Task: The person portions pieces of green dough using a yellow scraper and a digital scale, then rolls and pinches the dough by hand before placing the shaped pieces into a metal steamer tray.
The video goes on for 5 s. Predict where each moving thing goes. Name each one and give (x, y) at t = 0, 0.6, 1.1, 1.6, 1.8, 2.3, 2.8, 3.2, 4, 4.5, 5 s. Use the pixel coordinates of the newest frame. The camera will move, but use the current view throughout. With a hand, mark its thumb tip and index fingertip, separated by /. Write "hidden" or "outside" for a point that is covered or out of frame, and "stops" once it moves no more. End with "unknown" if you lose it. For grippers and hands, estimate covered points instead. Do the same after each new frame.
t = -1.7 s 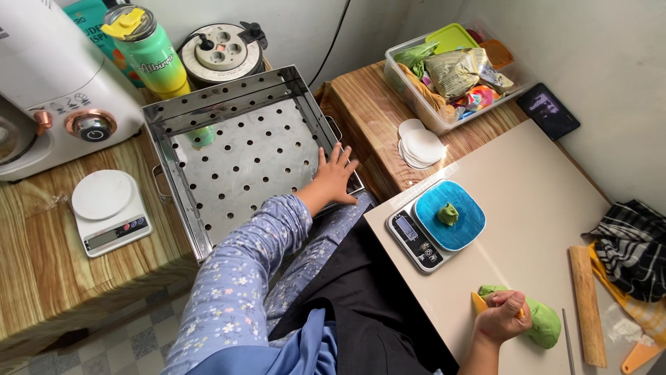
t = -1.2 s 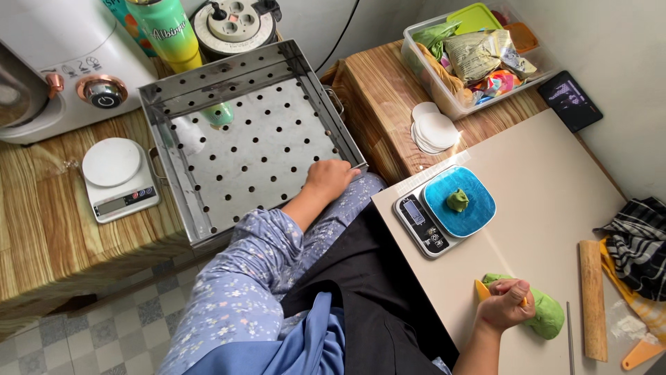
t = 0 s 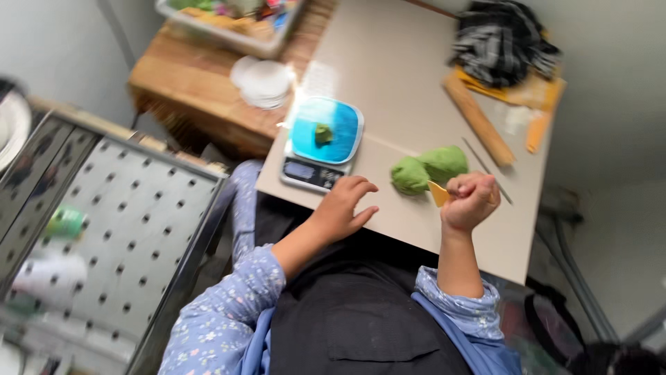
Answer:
yellow plastic scraper: (443, 194) (450, 222) (411, 178) (407, 174) (414, 179) (403, 185) (405, 192) (401, 185) (410, 183) (412, 182) (406, 185)
left hand: (376, 208)/(376, 190) (387, 190)/(391, 173) (398, 187)/(393, 182) (394, 187)/(392, 185) (395, 189)/(391, 184) (392, 194)/(388, 193) (394, 199)/(389, 196) (385, 194)/(390, 184) (325, 133)/(324, 126) (281, 120)/(286, 114) (302, 128)/(308, 119)
right hand: (492, 176)/(467, 195) (487, 200)/(465, 217) (433, 165)/(415, 184) (420, 163)/(405, 181) (407, 165)/(397, 182) (415, 170)/(404, 191) (426, 178)/(408, 197) (419, 164)/(405, 186) (404, 166)/(396, 187) (405, 167)/(396, 187) (399, 170)/(394, 190)

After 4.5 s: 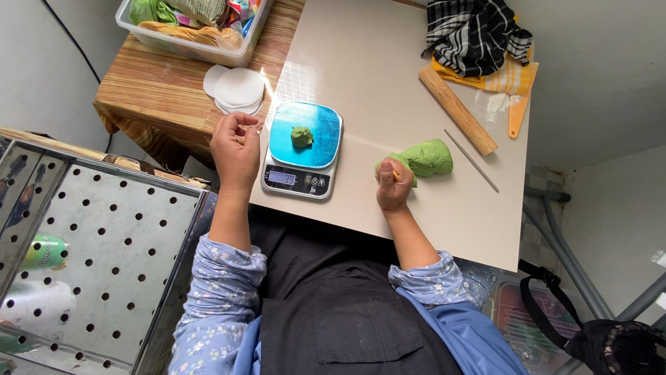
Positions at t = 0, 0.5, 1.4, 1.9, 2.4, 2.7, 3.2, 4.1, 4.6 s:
yellow plastic scraper: (394, 175) (390, 179) (383, 169) (382, 163) (383, 166) (382, 171) (390, 180) (390, 182) (395, 178)
left hand: (251, 131)/(256, 123) (275, 135)/(280, 125) (372, 181)/(369, 164) (376, 186)/(372, 163) (377, 185)/(371, 168) (377, 184)/(372, 178) (345, 160)/(344, 155) (280, 130)/(273, 126) (305, 142)/(301, 138)
right hand: (386, 161)/(380, 182) (380, 165)/(378, 186) (404, 142)/(392, 165) (394, 139)/(383, 163) (399, 148)/(387, 171) (402, 150)/(389, 174) (422, 147)/(407, 168) (422, 143)/(408, 165) (432, 146)/(414, 167)

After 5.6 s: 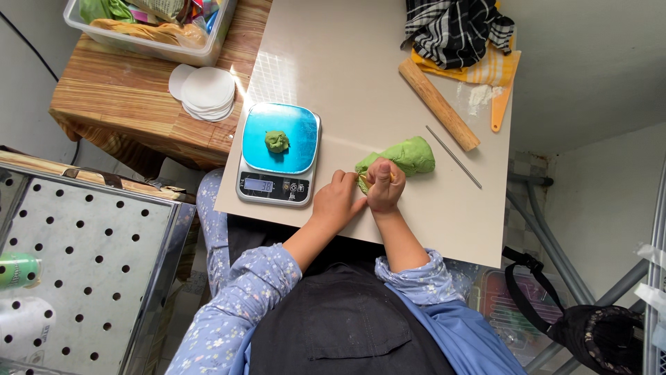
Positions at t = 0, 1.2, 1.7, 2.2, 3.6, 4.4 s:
yellow plastic scraper: (367, 181) (366, 188) (366, 188) (365, 188) (449, 202) (449, 202)
small green dough ball: (277, 142) (277, 142) (277, 142) (277, 142) (348, 179) (355, 188)
left hand: (364, 203)/(355, 178) (296, 160)/(298, 154) (250, 147)/(246, 131) (236, 141)/(235, 132) (345, 185)/(346, 165) (353, 203)/(351, 166)
right hand: (385, 162)/(373, 183) (392, 155)/(381, 176) (393, 154)/(382, 175) (392, 153)/(380, 174) (365, 186)/(365, 167) (353, 189)/(356, 173)

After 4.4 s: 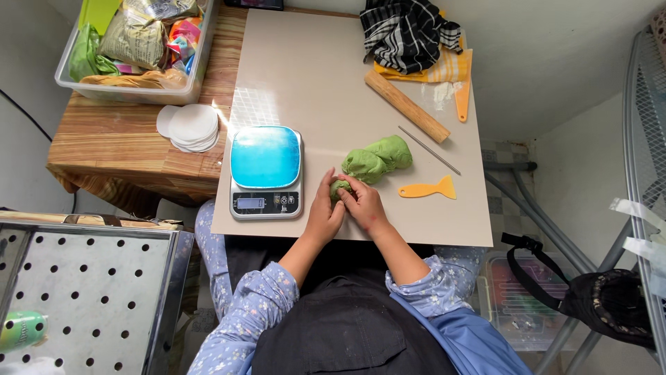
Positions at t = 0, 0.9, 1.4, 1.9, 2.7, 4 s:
left hand: (340, 203)/(332, 169) (345, 199)/(335, 173) (332, 193)/(339, 177) (333, 196)/(335, 177) (325, 191)/(332, 173) (335, 189)/(339, 172)
right hand: (338, 191)/(338, 176) (351, 187)/(344, 177) (341, 194)/(342, 179) (347, 191)/(338, 181) (341, 196)/(339, 182) (338, 196)/(342, 181)

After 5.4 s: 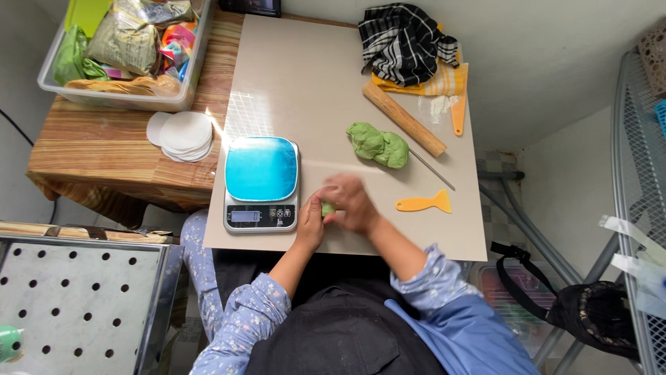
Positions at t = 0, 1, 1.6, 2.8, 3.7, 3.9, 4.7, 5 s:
left hand: (313, 193)/(332, 186) (306, 210)/(311, 179) (310, 205)/(323, 187) (316, 201)/(330, 191) (324, 205)/(333, 199) stops
right hand: (326, 227)/(318, 196) (313, 170)/(330, 171) (342, 207)/(359, 209) (333, 207)/(344, 204) (342, 201)/(358, 210) (333, 198)/(347, 203) (339, 226)/(334, 211) (332, 209)/(333, 192)

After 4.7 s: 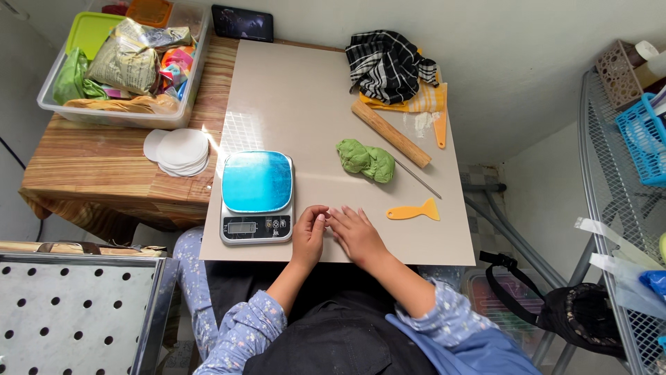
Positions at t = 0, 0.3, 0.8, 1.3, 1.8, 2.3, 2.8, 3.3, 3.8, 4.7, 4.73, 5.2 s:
right hand: (332, 234)/(327, 219) (325, 218)/(326, 201) (315, 178)/(314, 167) (340, 232)/(345, 225) (313, 181)/(324, 184) (327, 212)/(345, 219) (324, 197)/(338, 200) (327, 200)/(324, 186) (340, 216)/(337, 203) (316, 212)/(327, 210) (320, 216)/(329, 214) (313, 202)/(326, 202)

